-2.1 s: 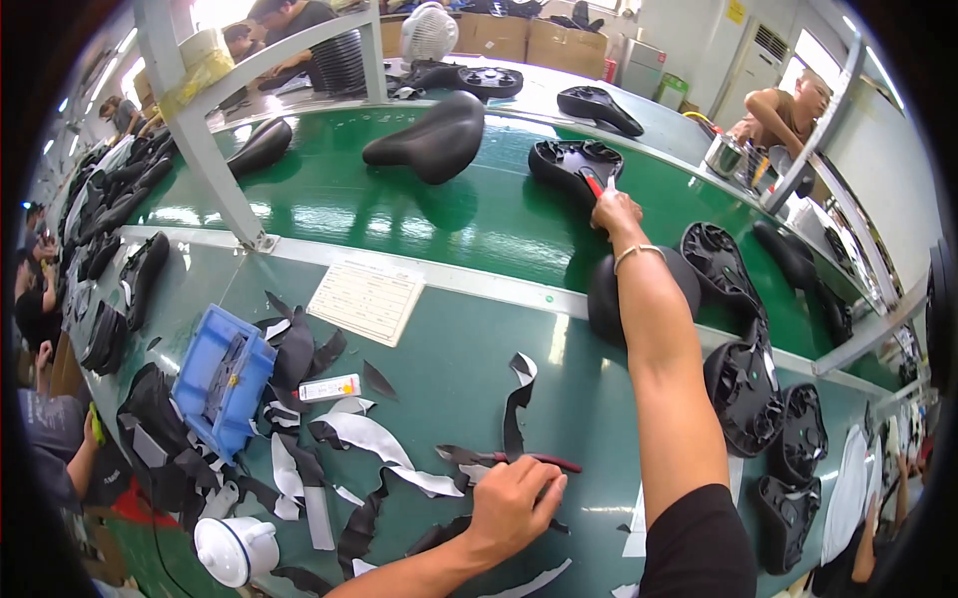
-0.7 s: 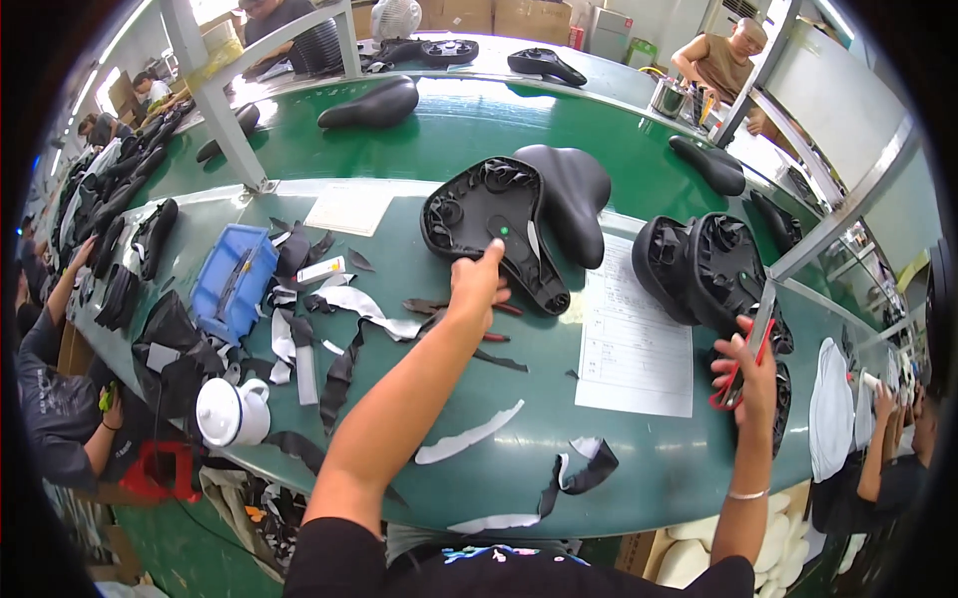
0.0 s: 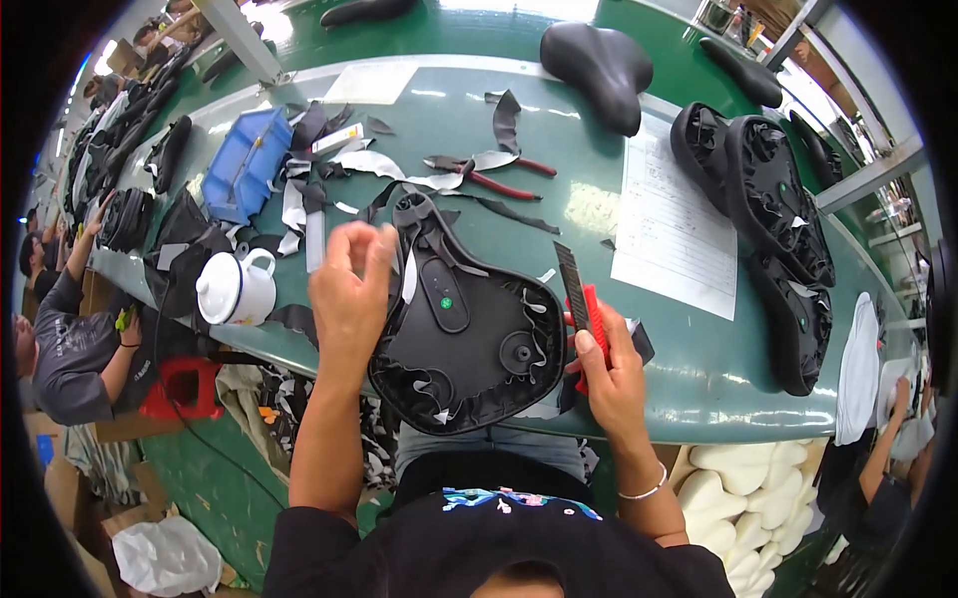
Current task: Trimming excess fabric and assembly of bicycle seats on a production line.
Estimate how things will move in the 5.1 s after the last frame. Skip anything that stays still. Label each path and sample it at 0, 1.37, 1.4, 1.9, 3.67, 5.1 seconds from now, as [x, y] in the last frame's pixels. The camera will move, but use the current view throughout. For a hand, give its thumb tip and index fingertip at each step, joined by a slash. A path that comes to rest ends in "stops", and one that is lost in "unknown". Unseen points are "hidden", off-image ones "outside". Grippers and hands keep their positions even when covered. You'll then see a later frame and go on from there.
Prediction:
red utility knife: [584, 317] [640, 283] [631, 277] [557, 309] [611, 397] [689, 34]
black bicycle saddle with green sticker: [457, 329] [455, 344] [464, 342] [468, 352] [521, 419] [414, 31]
black and white fabric strip: hidden [563, 306] [559, 299] [479, 248] [470, 344] hidden
left hand: [412, 246]/[399, 244] [377, 322]/[339, 293] [405, 324]/[368, 282] [503, 262]/[500, 279] [448, 352]/[442, 321] [572, 273]/[571, 264]
right hand: [585, 333]/[587, 299] [590, 312]/[614, 253] [582, 317]/[607, 256] [578, 357]/[565, 304] [641, 433]/[620, 382] [671, 20]/[677, 17]

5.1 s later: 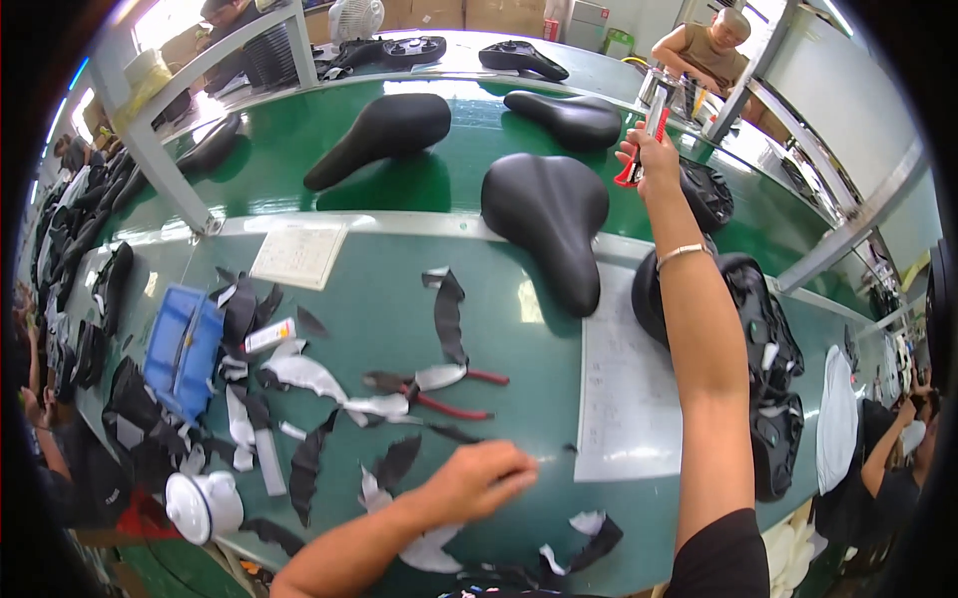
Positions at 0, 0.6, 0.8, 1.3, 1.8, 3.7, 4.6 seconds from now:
red utility knife: [645, 142] [577, 97] [532, 121] [569, 557] [551, 538] [531, 549] [559, 594]
black bicycle saddle: [569, 118] [526, 102] [465, 124] [412, 534] [408, 566] outside outside
black and white fabric strip: hidden hidden hidden hidden hidden [461, 501] [259, 570]
left hand: [532, 481]/[530, 470] [545, 484]/[544, 476] [500, 459]/[504, 452] [363, 487]/[386, 449] [378, 508]/[388, 480] [446, 540]/[434, 527] [204, 577]/[242, 597]
right hand: [625, 129]/[632, 121] [560, 85]/[564, 82] [501, 141]/[500, 121] [540, 577]/[531, 550] [565, 557]/[534, 538] [553, 572]/[544, 539] outside/[564, 587]

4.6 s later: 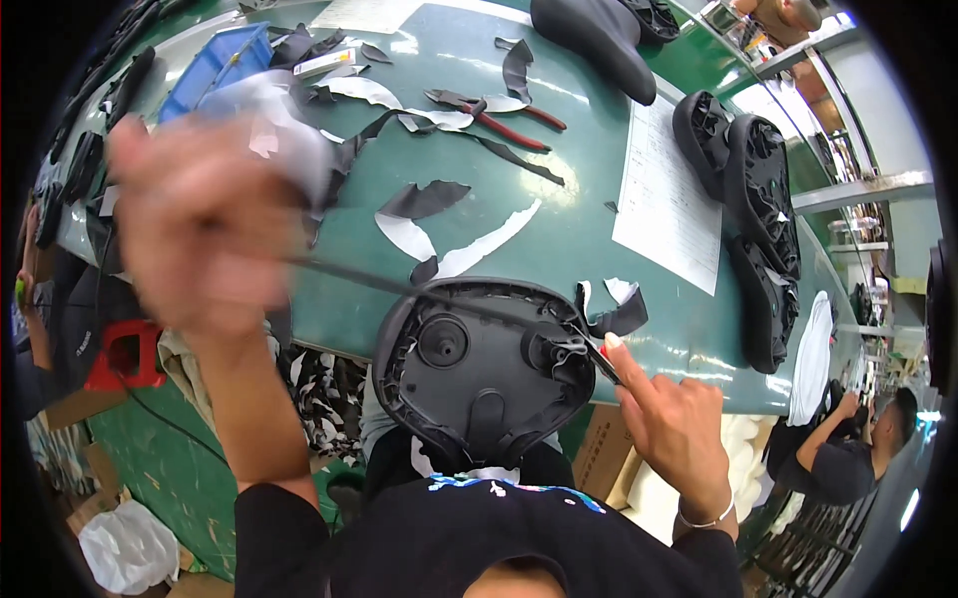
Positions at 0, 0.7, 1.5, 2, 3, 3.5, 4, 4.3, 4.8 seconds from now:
red utility knife: [602, 359] [587, 410] [636, 260] [645, 14] [581, 306] [601, 256] [601, 363] [584, 200] [640, 278]
black bicycle saddle: [484, 371] [472, 368] outside stops
black bicycle saddle with green sticker: [653, 19] [653, 19] [653, 19] [653, 19] [549, 152] [533, 235] [491, 306] [495, 319] [513, 298]
wide black bicycle saddle: [594, 33] [594, 33] [594, 33] [578, 37] outside stops
black and white fabric strip: [292, 164] [153, 190] hidden hidden hidden hidden hidden hidden hidden
black and white fabric strip: hidden hidden hidden hidden hidden hidden [561, 269] [543, 228] [520, 250]
left hand: [187, 198]/[239, 205] [245, 114]/[280, 116] [505, 387]/[510, 360] [558, 190]/[539, 193] [444, 158]/[455, 149] [479, 158]/[474, 165] [405, 226]/[404, 222] [385, 250]/[372, 230] [533, 231]/[510, 241]
right hand: [630, 392]/[613, 341] [592, 437]/[610, 384] [637, 254]/[630, 226] [637, 3]/[640, 8] [571, 323]/[576, 301] [620, 300]/[606, 250] [592, 376]/[622, 326] [579, 243]/[603, 185] [613, 313]/[641, 246]

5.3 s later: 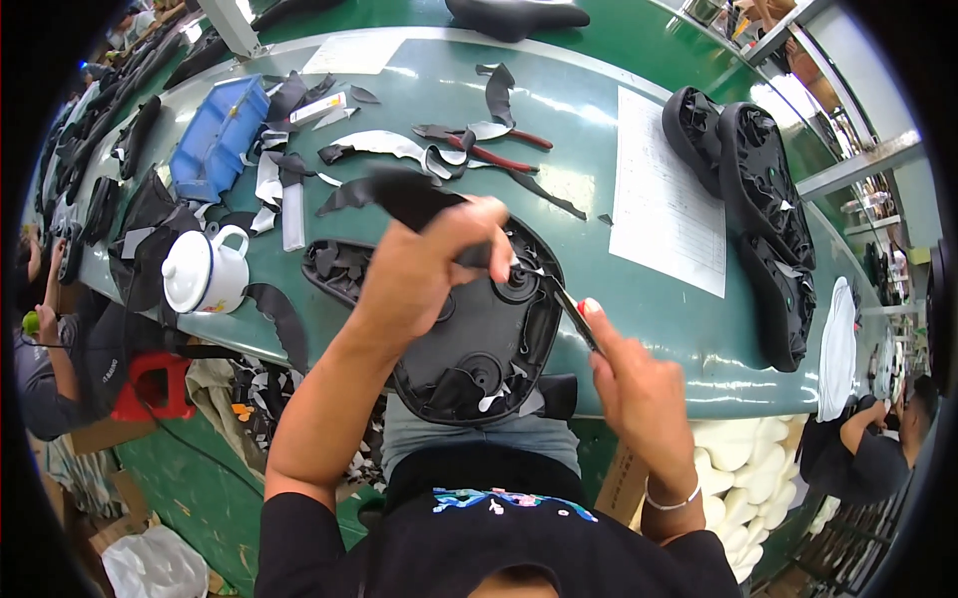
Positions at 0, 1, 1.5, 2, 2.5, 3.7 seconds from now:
red utility knife: [576, 317] [644, 229] [498, 18] [483, 19] [558, 83] [578, 315]
black bicycle saddle with green sticker: [464, 326] [464, 306] [466, 335] [453, 321] [452, 323] [460, 309]
wide black bicycle saddle: [509, 15] [509, 15] outside outside [574, 22] [606, 116]
black and white fabric strip: [434, 209] [498, 241] [513, 278] [509, 276] [504, 270] [485, 260]
left hand: [469, 201]/[489, 235] [483, 245]/[472, 228] [530, 252]/[496, 248] [526, 245]/[494, 248] [515, 245]/[490, 243] [497, 227]/[487, 234]
right hand: [600, 365]/[593, 306] [618, 259]/[628, 211] [482, 9]/[495, 5] [472, 11]/[487, 6] [593, 90]/[572, 65] [580, 358]/[594, 303]

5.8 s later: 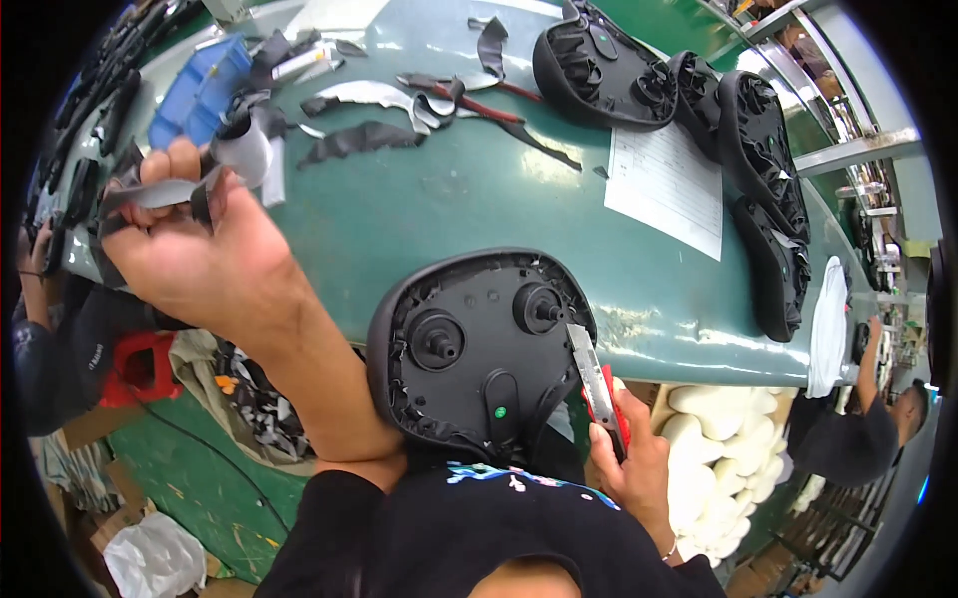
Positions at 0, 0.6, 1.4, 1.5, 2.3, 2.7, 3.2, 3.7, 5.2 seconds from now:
red utility knife: [600, 392] [824, 388] [811, 344] [795, 337] [600, 270] [582, 294] [632, 275] [619, 253] [647, 248]
black bicycle saddle with green sticker: [479, 356] outside outside outside hidden hidden hidden hidden hidden
wide black bicycle saddle: [602, 72] [602, 72] [602, 72] [602, 72] [452, 259] [455, 252] [431, 309] [452, 304] [493, 285]
black and white fabric strip: hidden hidden hidden hidden hidden hidden [554, 270] [548, 318] [582, 278]
left hand: [187, 145]/[204, 134] [371, 114]/[368, 99] [525, 30]/[515, 41] [545, 26]/[533, 37] [434, 173]/[431, 178] [457, 163]/[446, 165] [375, 243]/[376, 232] [474, 226]/[448, 214] [487, 232]/[476, 208]
right hand: [591, 430]/[617, 381] [840, 493]/[777, 576] [819, 437]/[791, 451] [792, 433]/[770, 421] [595, 293]/[614, 244] [600, 336]/[595, 280] [584, 316]/[618, 253] [617, 291]/[650, 220] [595, 282]/[610, 230]

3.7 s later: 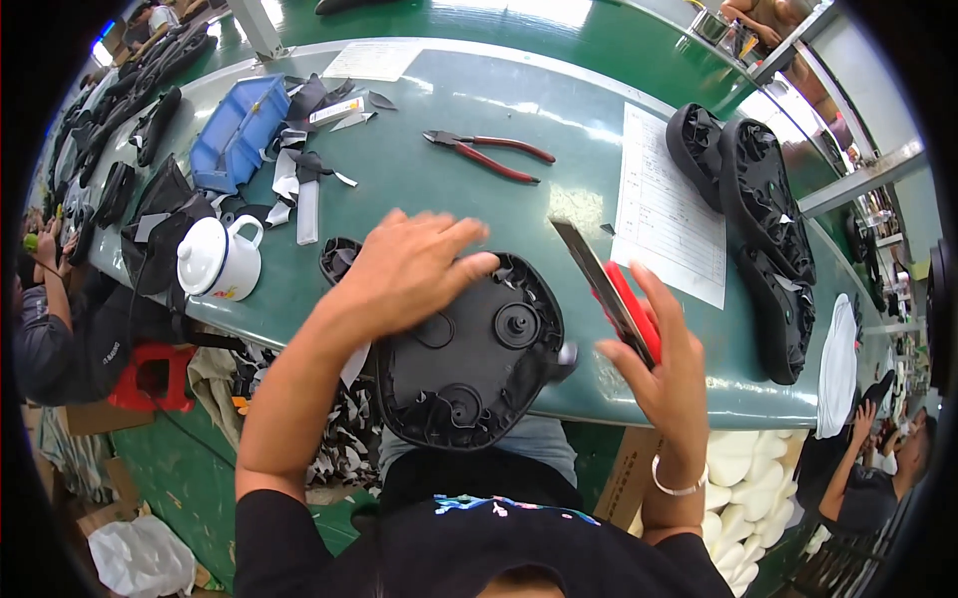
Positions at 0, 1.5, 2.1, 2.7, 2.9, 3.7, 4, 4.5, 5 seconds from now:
red utility knife: [617, 299] [645, 294] [605, 373] [612, 367] [631, 373] [588, 425] [626, 309] [761, 245] [628, 344]
wide black bicycle saddle: [461, 344] [501, 328] [507, 335] [503, 395] [532, 399] [525, 349] [513, 340] [528, 27] [564, 1]
black bicycle saddle with green sticker: [764, 188] [764, 188] [764, 188] [764, 188] [764, 188] [764, 188] [764, 188] [764, 188] [517, 295]
black and white fabric strip: [551, 360] [583, 323] [551, 277] [190, 263] hidden hidden hidden hidden hidden
left hand: [485, 272]/[461, 260] [496, 279]/[486, 256] [534, 243]/[522, 240] [180, 214]/[209, 246] [403, 346]/[376, 307] [518, 420]/[471, 341] [484, 390]/[434, 320] [555, 133]/[572, 143] [500, 193]/[518, 214]
right hand: [615, 335]/[645, 267] [595, 327]/[611, 277] [617, 405]/[620, 352] [650, 402]/[628, 361] [658, 413]/[645, 366] [581, 452]/[605, 407] [593, 343]/[651, 285] [740, 241]/[753, 231] [620, 358]/[623, 322]

